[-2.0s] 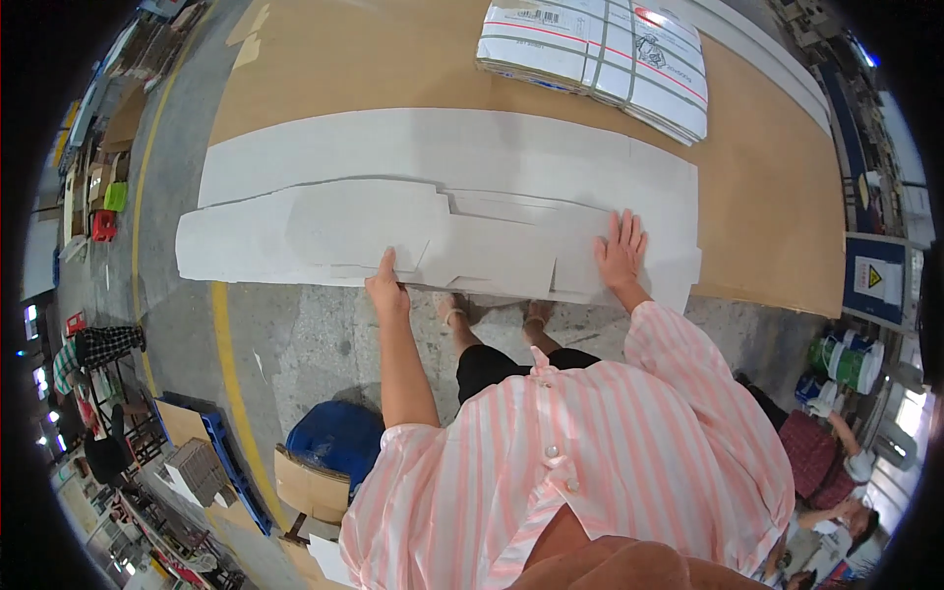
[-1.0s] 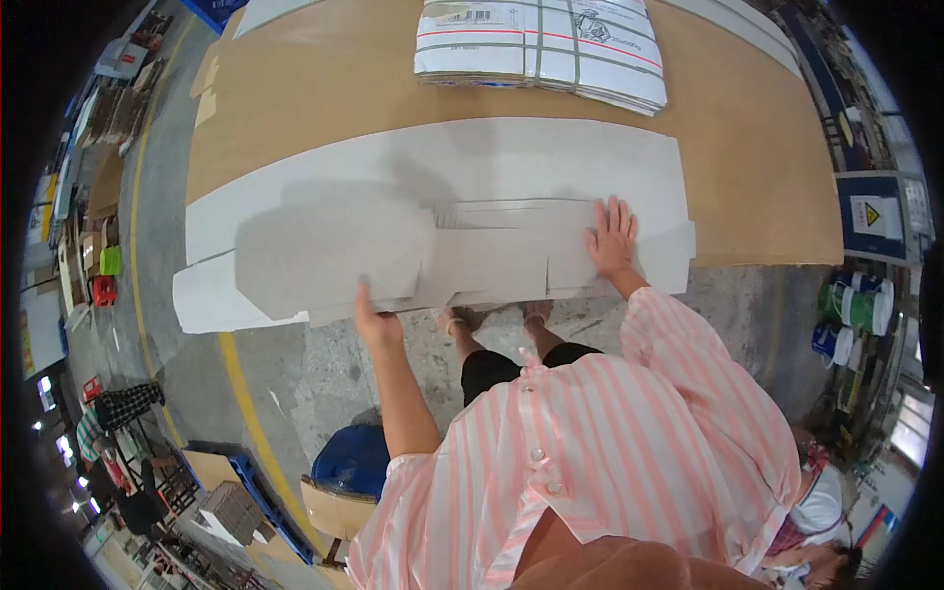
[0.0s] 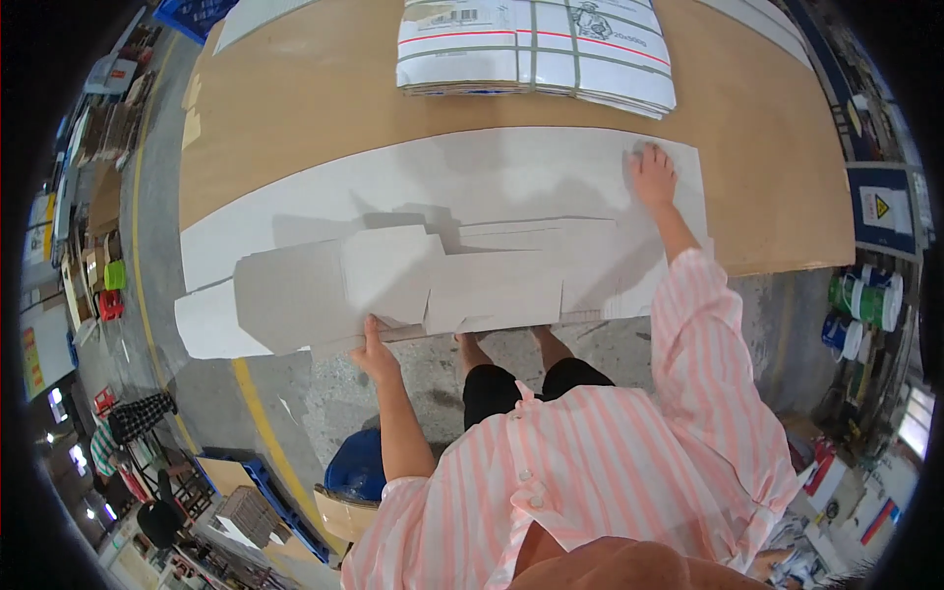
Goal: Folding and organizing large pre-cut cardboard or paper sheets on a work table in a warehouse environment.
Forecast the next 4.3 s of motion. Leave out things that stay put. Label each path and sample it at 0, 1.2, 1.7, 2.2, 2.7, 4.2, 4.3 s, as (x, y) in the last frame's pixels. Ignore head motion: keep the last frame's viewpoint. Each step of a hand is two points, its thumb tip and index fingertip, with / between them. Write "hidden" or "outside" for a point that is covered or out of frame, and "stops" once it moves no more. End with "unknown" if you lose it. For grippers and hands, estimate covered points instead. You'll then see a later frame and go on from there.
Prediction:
stack of die-cut carton blanks: (440, 283) (414, 278) (417, 274) (419, 268) (435, 267) (453, 271) (451, 272)
left hand: (373, 321)/(364, 315) (273, 288)/(281, 283) (282, 289)/(286, 291) (288, 300)/(285, 294) (358, 328)/(371, 303) (400, 305)/(386, 297) (406, 307)/(390, 298)
right hand: (634, 161)/(647, 145) (583, 240)/(595, 210) (586, 239)/(596, 209) (589, 238)/(599, 209) (585, 239)/(598, 209) (608, 238)/(623, 208) (608, 238)/(624, 208)

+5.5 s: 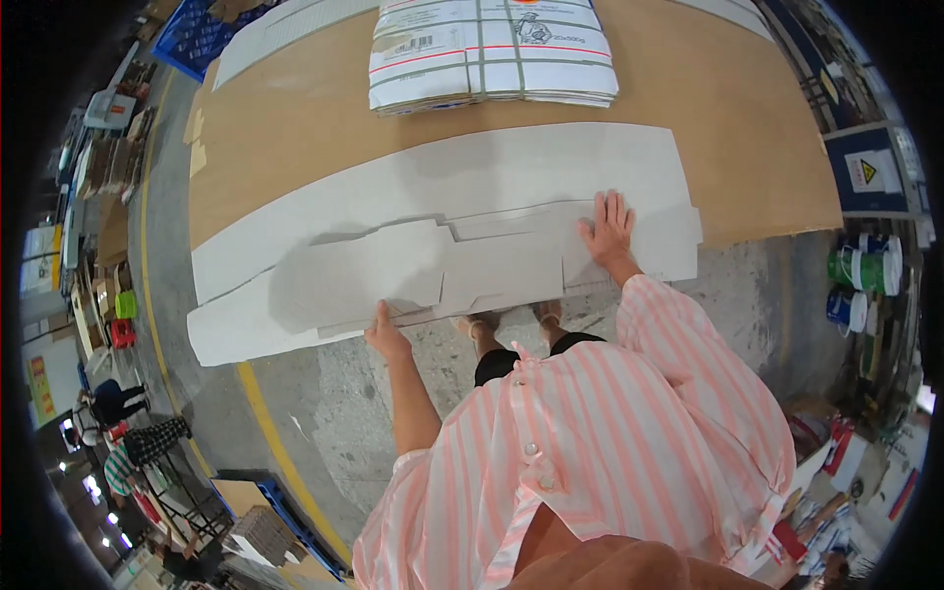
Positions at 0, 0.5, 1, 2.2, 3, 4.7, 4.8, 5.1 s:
stack of die-cut carton blanks: (450, 268) (442, 273) (445, 271) (454, 267) (480, 264) stops
left hand: (381, 306)/(382, 306) (381, 308)/(376, 307) (380, 307)/(377, 305) (384, 300)/(379, 298) (399, 308)/(414, 287) (416, 293)/(422, 294) (427, 293)/(427, 297) (416, 294)/(418, 294)

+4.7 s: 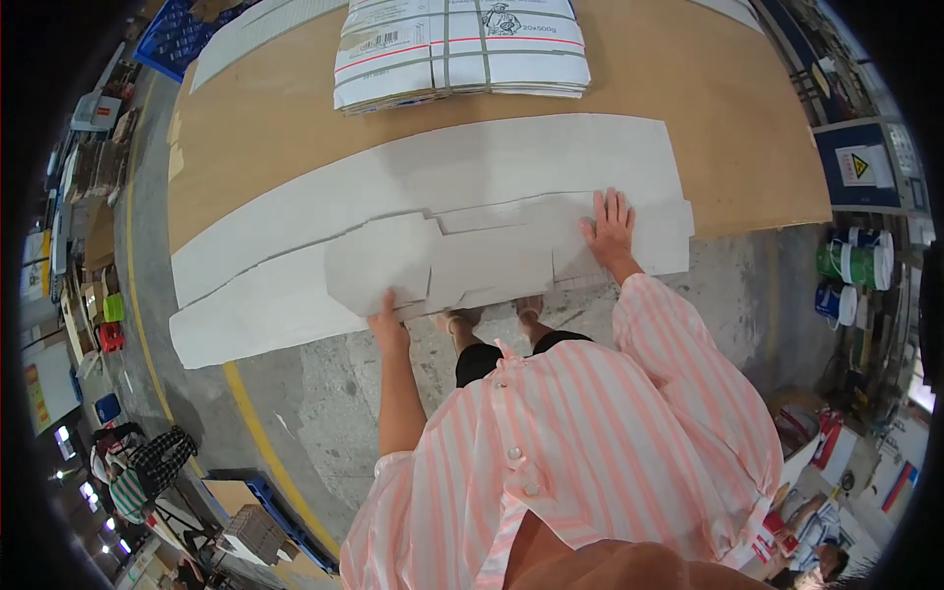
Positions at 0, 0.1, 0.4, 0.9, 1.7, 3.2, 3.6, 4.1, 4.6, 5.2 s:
stack of die-cut carton blanks: (450, 263) (452, 262) (454, 262) (450, 256) (466, 258) (474, 246) (465, 242) (480, 246) (463, 244) (422, 255)
left hand: (386, 291)/(393, 291) (397, 291)/(399, 295) (387, 292)/(389, 292) (382, 283)/(372, 276) (366, 261)/(374, 262) (391, 255)/(389, 250) (486, 132)/(492, 114) (532, 118)/(541, 113) (471, 114)/(479, 109) (399, 188)/(407, 187)

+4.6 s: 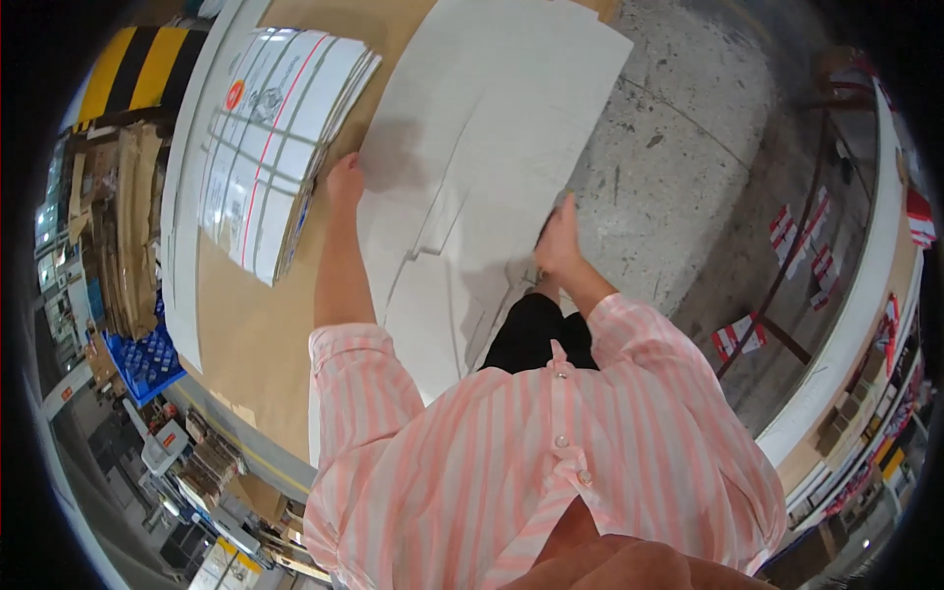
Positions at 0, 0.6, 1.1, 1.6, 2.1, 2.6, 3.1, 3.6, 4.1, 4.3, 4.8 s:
stack of die-cut carton blanks: (465, 243) (454, 280) (461, 280) (453, 314) (445, 329) (430, 345) (430, 355) (427, 368) (432, 362) (431, 366) (429, 353)
left hand: (352, 166)/(353, 155) (379, 266)/(383, 258) (403, 277)/(409, 270) (400, 304)/(404, 298) (389, 339)/(395, 332) (380, 371)/(386, 359) (373, 396)/(379, 386) (373, 407)/(378, 396) (362, 438)/(364, 429) (366, 445)/(367, 438) (360, 448)/(361, 440)
right hand: (558, 207)/(534, 186) (539, 259)/(517, 256) unknown

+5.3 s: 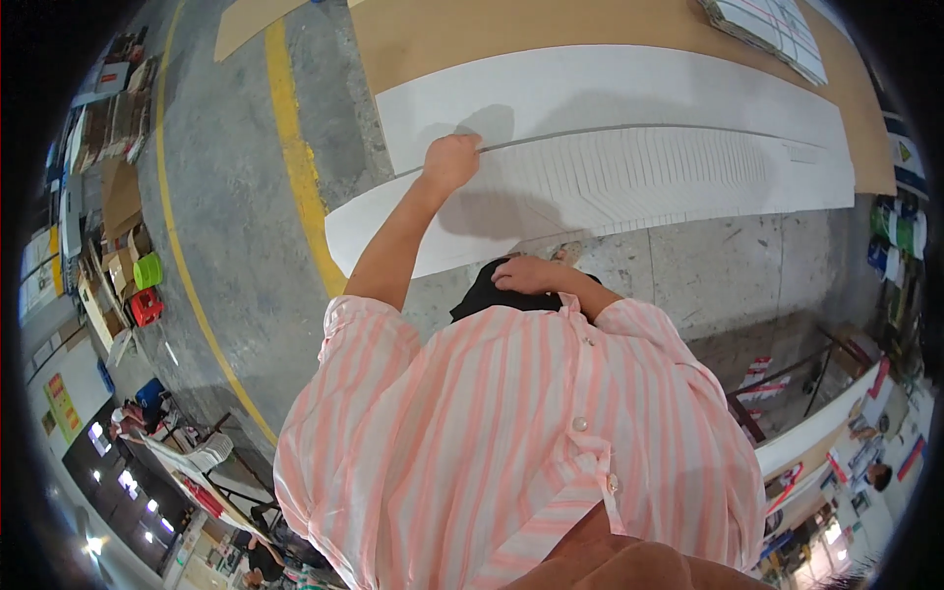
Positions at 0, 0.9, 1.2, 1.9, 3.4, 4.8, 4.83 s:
stack of die-cut carton blanks: (631, 177) (651, 174) (650, 170) (643, 171) (678, 166) (669, 166) (670, 167)
left hand: (472, 152)/(478, 150) (525, 150)/(521, 144) (524, 150)/(523, 146) (531, 139)/(534, 137) (594, 134)/(591, 130) (583, 128)/(581, 135) (582, 128)/(581, 134)
right hand: (502, 286)/(501, 284) (611, 221)/(630, 195) (608, 220)/(630, 195) (611, 224)/(630, 196) (630, 217)/(655, 196) stops

